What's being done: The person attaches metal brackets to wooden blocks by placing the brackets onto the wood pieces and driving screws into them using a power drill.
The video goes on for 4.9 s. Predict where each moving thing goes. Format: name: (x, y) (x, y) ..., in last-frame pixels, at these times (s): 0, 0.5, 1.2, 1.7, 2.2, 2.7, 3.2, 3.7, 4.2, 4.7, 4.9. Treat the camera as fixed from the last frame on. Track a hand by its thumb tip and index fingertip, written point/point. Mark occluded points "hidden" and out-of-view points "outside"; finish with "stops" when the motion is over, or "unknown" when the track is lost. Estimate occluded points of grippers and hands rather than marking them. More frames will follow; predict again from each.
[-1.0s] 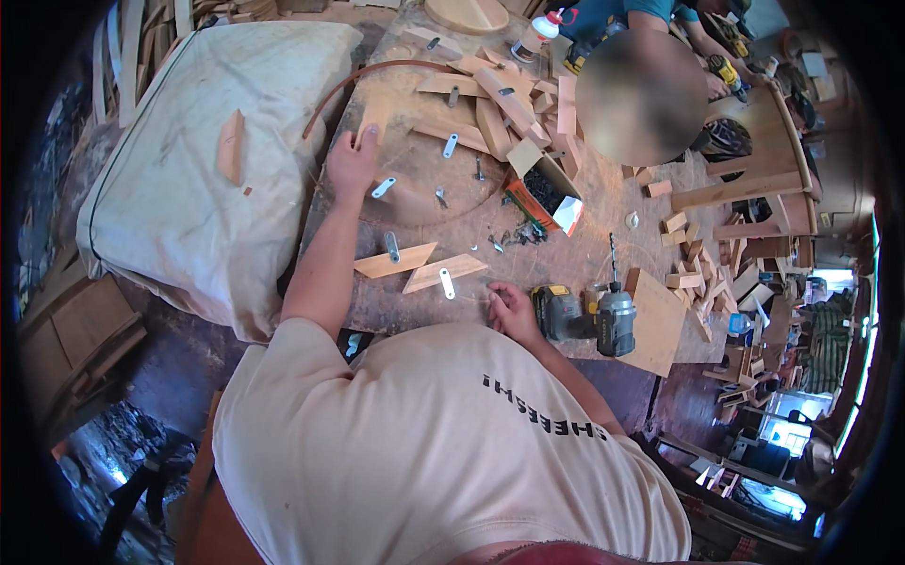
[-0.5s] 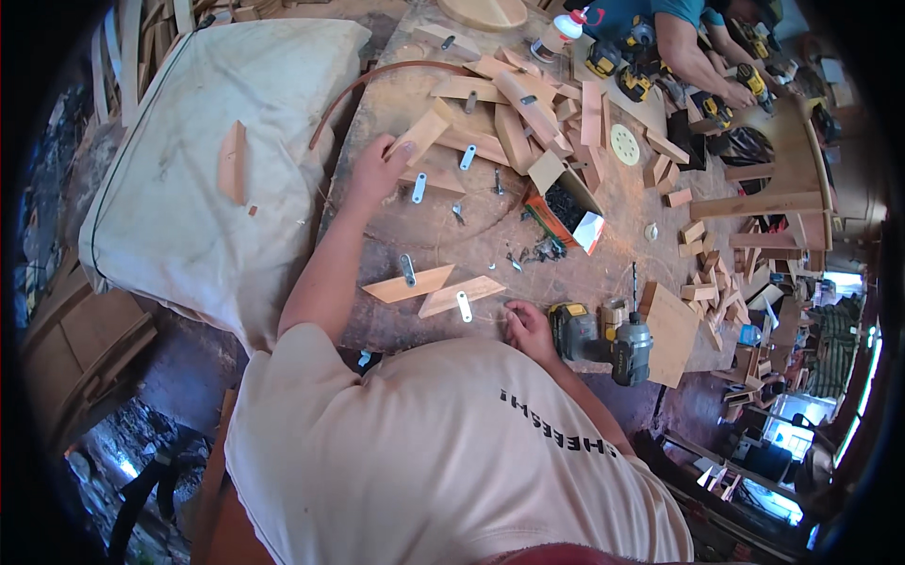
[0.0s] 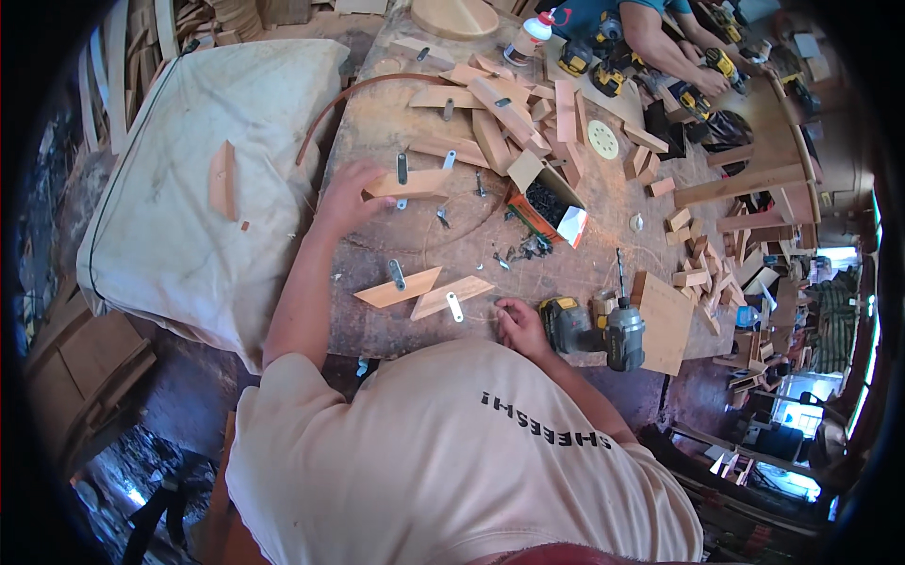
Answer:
angle-cut wooden block with metal bracket: (407, 184) (422, 175) (426, 193) (404, 166) (407, 168) (412, 175) (413, 173) (418, 176) (426, 168) (421, 168) (418, 169)
left hand: (390, 197)/(382, 166) (396, 190)/(394, 178) (404, 194)/(433, 206) (388, 141)/(391, 160) (392, 145)/(378, 142) (384, 186)/(400, 160) (381, 180)/(393, 161) (390, 182)/(396, 162) (393, 174)/(402, 157) (387, 177)/(397, 155) (386, 176)/(396, 153)

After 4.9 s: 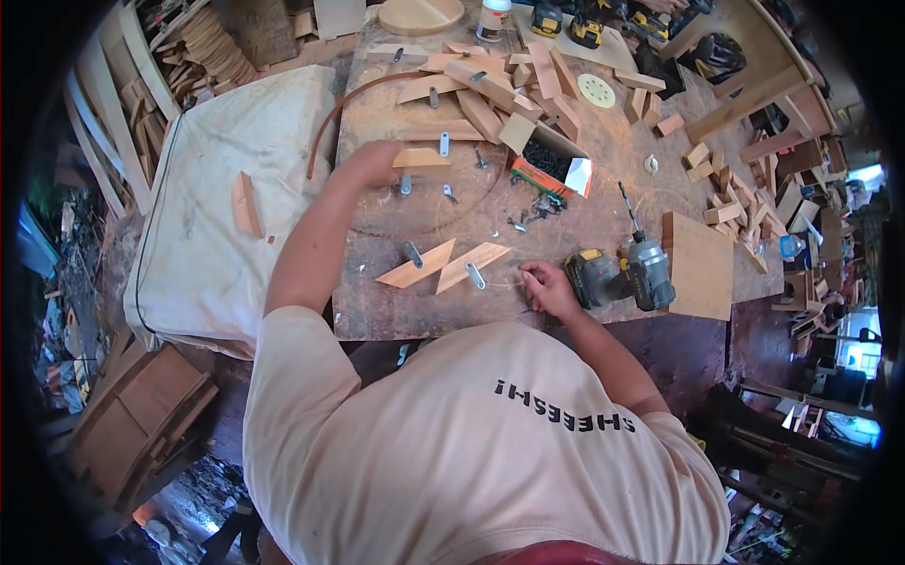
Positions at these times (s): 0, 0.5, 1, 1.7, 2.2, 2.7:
angle-cut wooden block with metal bracket: (472, 266) (472, 266) (484, 256) (476, 282) (465, 336) (432, 271)
left hand: (392, 173)/(397, 150) (393, 179)/(400, 153) (473, 287)/(487, 255) (465, 283)/(466, 264) (452, 317)/(451, 312) (404, 263)/(399, 256)
right hand: (523, 273)/(521, 267) (524, 276)/(521, 270) (527, 277)/(524, 272) (520, 273)/(517, 269) (498, 313)/(496, 277) (454, 275)/(450, 244)

